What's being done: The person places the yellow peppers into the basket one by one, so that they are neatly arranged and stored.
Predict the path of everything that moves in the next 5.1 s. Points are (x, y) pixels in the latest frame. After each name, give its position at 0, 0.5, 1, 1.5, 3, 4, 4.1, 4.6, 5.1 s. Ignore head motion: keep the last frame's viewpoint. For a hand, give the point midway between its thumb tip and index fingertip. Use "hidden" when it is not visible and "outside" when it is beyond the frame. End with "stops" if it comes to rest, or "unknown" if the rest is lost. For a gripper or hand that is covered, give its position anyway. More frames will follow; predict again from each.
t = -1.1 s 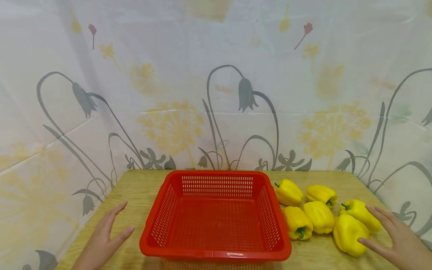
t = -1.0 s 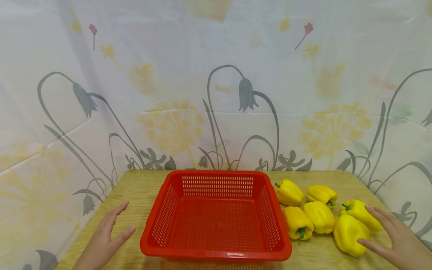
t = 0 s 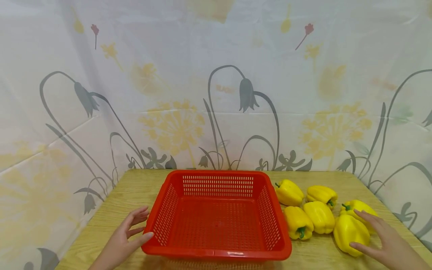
yellow bell pepper: (351, 235) (351, 235) (351, 234) (351, 233) (347, 215) (330, 201) (328, 200) (318, 195) (308, 190)
right hand: (352, 225) (349, 227) (346, 230) (347, 228) (343, 212) (325, 199) (323, 198) (313, 193) (304, 188)

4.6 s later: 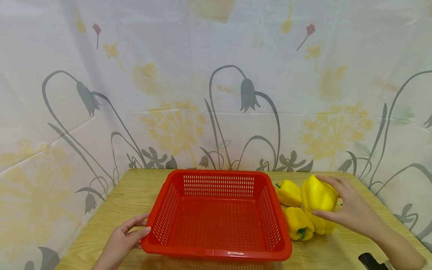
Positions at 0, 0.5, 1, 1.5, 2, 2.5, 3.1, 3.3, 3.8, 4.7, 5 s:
yellow bell pepper: (319, 195) (309, 191) (297, 188) (283, 186) (271, 183) (260, 180) (247, 179) (243, 178) (233, 179) (214, 184) (206, 186)
right hand: (314, 193) (305, 189) (293, 187) (280, 185) (268, 182) (257, 180) (244, 178) (240, 177) (230, 178) (211, 184) (203, 185)

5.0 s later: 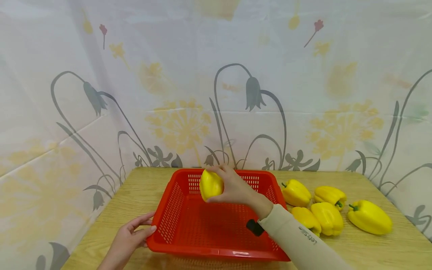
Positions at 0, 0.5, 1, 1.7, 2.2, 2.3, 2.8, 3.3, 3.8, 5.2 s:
yellow bell pepper: (211, 185) (200, 188) (195, 196) (194, 199) stops
right hand: (208, 184) (197, 187) (192, 195) (195, 198) (190, 199) (190, 199) (188, 193) (184, 188) (184, 185) (208, 178)

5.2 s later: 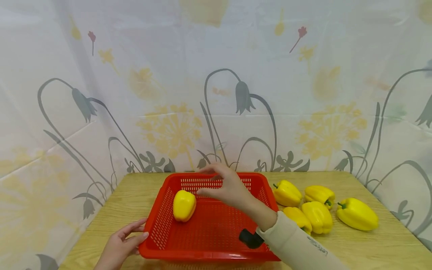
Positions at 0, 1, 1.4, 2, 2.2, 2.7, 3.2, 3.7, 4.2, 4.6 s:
right hand: (200, 182) (234, 179) (245, 180) (259, 179) (263, 180) (277, 182) (291, 188) (301, 192) (310, 197) (317, 199)

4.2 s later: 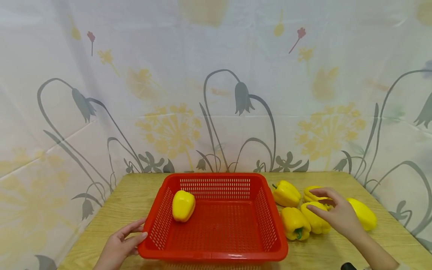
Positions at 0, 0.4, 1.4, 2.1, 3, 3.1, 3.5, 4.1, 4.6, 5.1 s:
yellow bell pepper: (362, 214) (362, 214) (362, 214) (351, 214) (347, 218) (347, 218) (347, 218) (357, 207) (356, 201) (353, 196)
right hand: (308, 197) (316, 199) (339, 204) (350, 209) (351, 208) (351, 209) (351, 210) (361, 200) (363, 196) (357, 192)

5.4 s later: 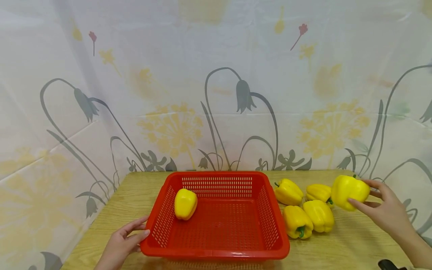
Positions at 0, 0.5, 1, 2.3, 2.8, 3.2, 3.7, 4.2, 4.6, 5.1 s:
yellow bell pepper: (350, 192) (341, 188) (332, 186) (306, 175) (294, 171) (282, 168) (268, 168) (258, 167) (246, 167) (229, 168)
right hand: (354, 189) (347, 184) (338, 182) (312, 173) (299, 167) (288, 164) (274, 163) (264, 163) (252, 163) (234, 164)

